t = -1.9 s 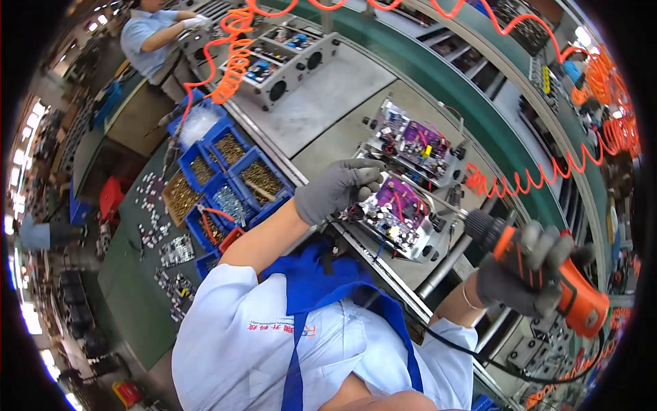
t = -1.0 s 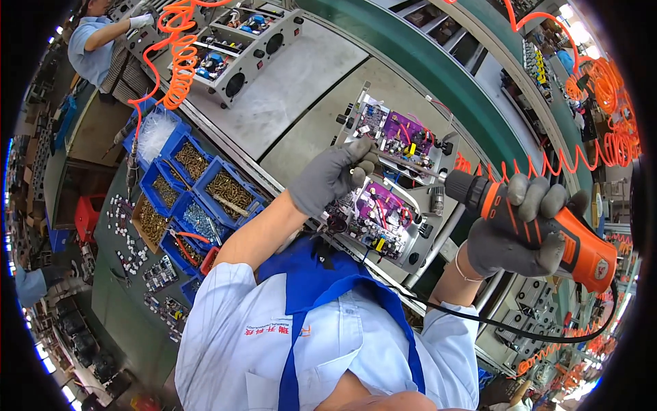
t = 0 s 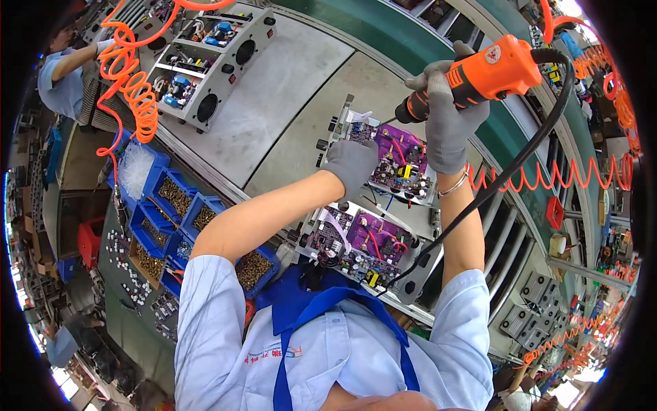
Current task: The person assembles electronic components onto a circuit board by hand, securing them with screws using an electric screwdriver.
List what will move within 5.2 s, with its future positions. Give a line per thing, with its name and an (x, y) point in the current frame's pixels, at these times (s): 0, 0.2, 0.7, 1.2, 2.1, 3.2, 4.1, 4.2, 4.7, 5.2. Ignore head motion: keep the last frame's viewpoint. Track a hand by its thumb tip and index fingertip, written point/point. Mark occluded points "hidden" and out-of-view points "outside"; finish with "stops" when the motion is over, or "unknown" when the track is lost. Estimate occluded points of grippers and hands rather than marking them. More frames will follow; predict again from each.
orange electric screwdriver: (472, 80) (469, 77) (456, 52) (453, 56) (553, 173) (508, 278) (485, 172) (483, 171) (453, 115) (516, 322)
left hand: (358, 161)/(361, 145) (360, 160)/(363, 145) (359, 155)/(359, 147) (355, 157)/(359, 147) (334, 151)/(347, 148) (306, 161)/(326, 169) (286, 175)/(301, 169) (285, 178)/(301, 174) (297, 188)/(308, 180) (299, 191)/(318, 191)
right hand: (437, 73)/(453, 50) (433, 71)/(450, 47) (424, 53)/(436, 33) (416, 61)/(431, 49) (532, 157)/(533, 104) (528, 301)/(573, 216) (451, 159)/(480, 121) (447, 157)/(475, 120) (407, 122)/(416, 85) (520, 334)/(589, 256)

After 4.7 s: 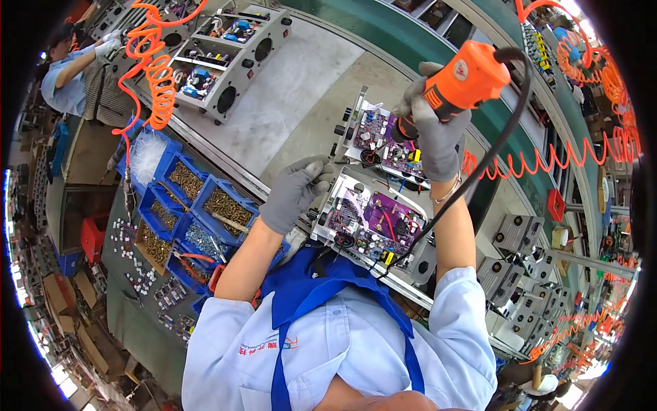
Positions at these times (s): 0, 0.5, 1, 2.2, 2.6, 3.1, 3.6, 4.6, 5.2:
orange electric screwdriver: (454, 90) (532, 228) (528, 240) (416, 71) (518, 195) (521, 220) (528, 161) (508, 107) (454, 89)
handful of brass screws: hidden hidden hidden (291, 188) (303, 179) (320, 167) (339, 154) (334, 151) (306, 171)
left hand: (315, 166)/(324, 160) (319, 165)/(336, 168) (322, 159)/(342, 168) (289, 168)/(304, 167) (308, 164)/(324, 163) (319, 153)/(338, 160) (335, 122)/(352, 133) (329, 131)/(346, 130) (303, 151)/(316, 151)
right hand: (416, 97)/(423, 69) (538, 241)/(573, 155) (545, 267)/(578, 192) (381, 88)/(377, 56) (510, 203)/(530, 127) (539, 253)/(570, 172) (562, 183)/(564, 96) (504, 100)/(501, 59) (424, 76)/(431, 53)

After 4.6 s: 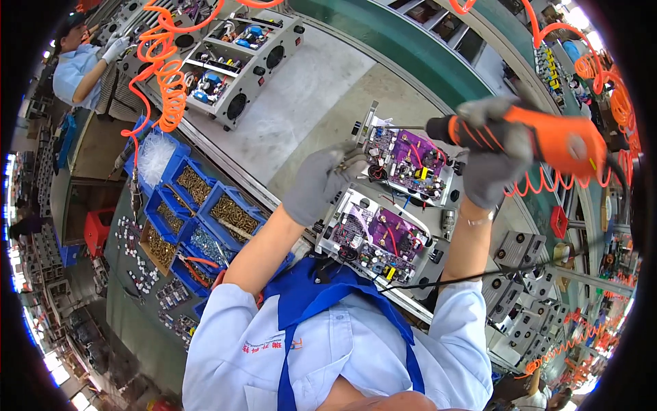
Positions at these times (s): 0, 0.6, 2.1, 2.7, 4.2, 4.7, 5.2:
orange electric screwdriver: (518, 136) (466, 112) (433, 49) (545, 259) (539, 231) stops
handful of brass screws: (342, 165) (313, 184) hidden hidden hidden hidden hidden
left hand: (338, 146)/(355, 144) (311, 163)/(324, 164) (317, 166)/(329, 164) (373, 173)/(384, 180) (408, 178)/(412, 165) stops
right hand: (515, 129)/(515, 85) (436, 98)/(445, 73) (414, 49)/(407, 29) (561, 294)/(596, 238) (528, 222)/(539, 195) (523, 220)/(532, 192) (520, 218)/(530, 190)

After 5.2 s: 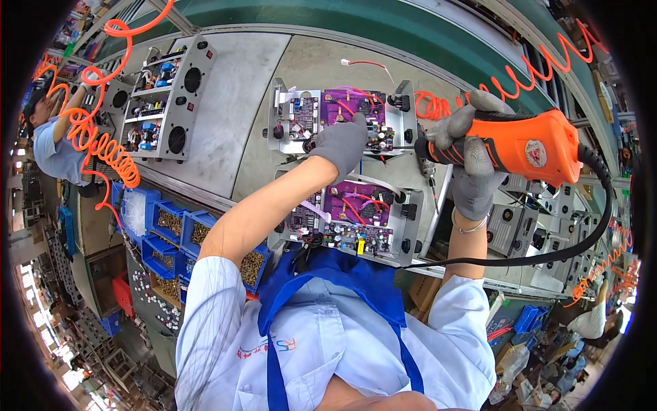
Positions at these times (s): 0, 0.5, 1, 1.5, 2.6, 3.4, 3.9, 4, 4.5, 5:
orange electric screwdriver: (503, 143) (497, 129) (472, 89) (517, 232) (487, 110) (392, 61) (387, 57) (383, 56) (365, 49) (347, 43)
left hand: (351, 139)/(351, 124) (355, 137)/(352, 124) (359, 130)/(354, 118) (306, 144)/(321, 145) (334, 133)/(330, 128) (341, 147)/(339, 150) stops
right hand: (467, 137)/(473, 92) (457, 123)/(459, 84) (435, 102)/(433, 67) (541, 269)/(584, 175) (494, 115)/(479, 27) (355, 59)/(355, 28) (349, 57)/(349, 25) (346, 55)/(346, 26) (327, 59)/(325, 28) (311, 59)/(308, 32)

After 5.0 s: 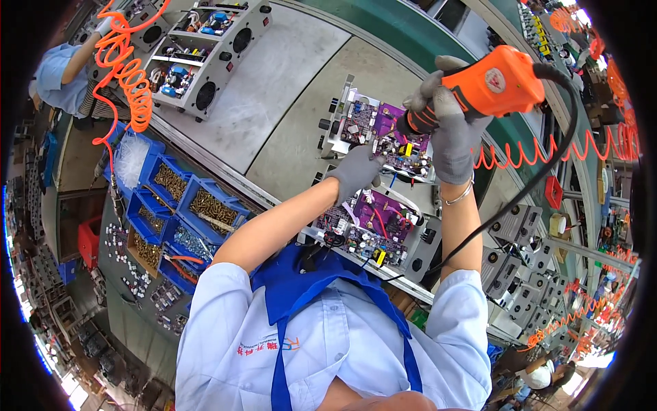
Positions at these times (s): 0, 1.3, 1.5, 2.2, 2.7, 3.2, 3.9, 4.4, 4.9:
orange electric screwdriver: (472, 92) (517, 340) (527, 316) (491, 176) (472, 118) (531, 299) (547, 218) (538, 192) (530, 147)
left hand: (384, 160)/(381, 161) (370, 200)/(376, 209) (364, 190)/(373, 201) (356, 203)/(370, 204) (353, 203)/(365, 198) (346, 181)/(361, 187) (389, 194)/(400, 190) (381, 171)/(387, 181) (367, 175)/(376, 171)
right hand: (441, 90)/(438, 62) (518, 357)/(561, 328) (533, 340)/(574, 302) (469, 172)/(475, 120) (430, 118)/(432, 85) (541, 326)/(580, 285) (541, 211)/(558, 180) (526, 186)/(537, 153) (517, 139)/(518, 117)

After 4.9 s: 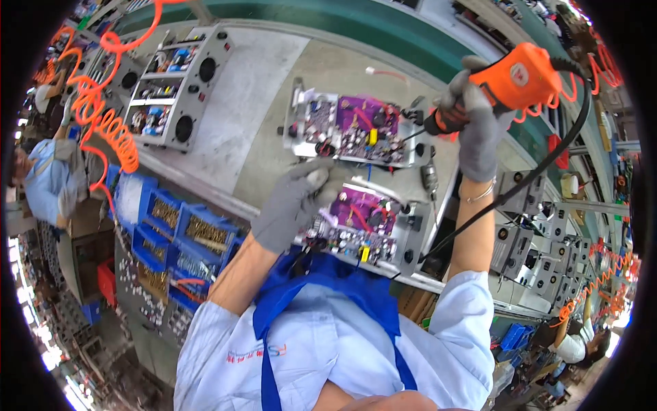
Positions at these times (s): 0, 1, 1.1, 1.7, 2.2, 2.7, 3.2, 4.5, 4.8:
orange electric screwdriver: (491, 92) (503, 316) (500, 312) (463, 276) (420, 227) (407, 201) (381, 157) (448, 324) (399, 221)
left hand: (318, 170)/(334, 165) (311, 198)/(335, 200) (310, 198)/(331, 200) (323, 242)/(319, 217) (323, 233)/(317, 218) (326, 231)/(315, 219) (325, 228)/(312, 216) (267, 222)/(291, 226) (259, 230)/(281, 221)
right hand: (470, 87)/(468, 62) (521, 349)/(571, 299) (524, 348)/(574, 294) (440, 279)/(457, 200) (371, 225)/(379, 163) (340, 209)/(339, 165) (330, 178)/(316, 145) (497, 357)/(533, 310) (386, 228)/(385, 138)

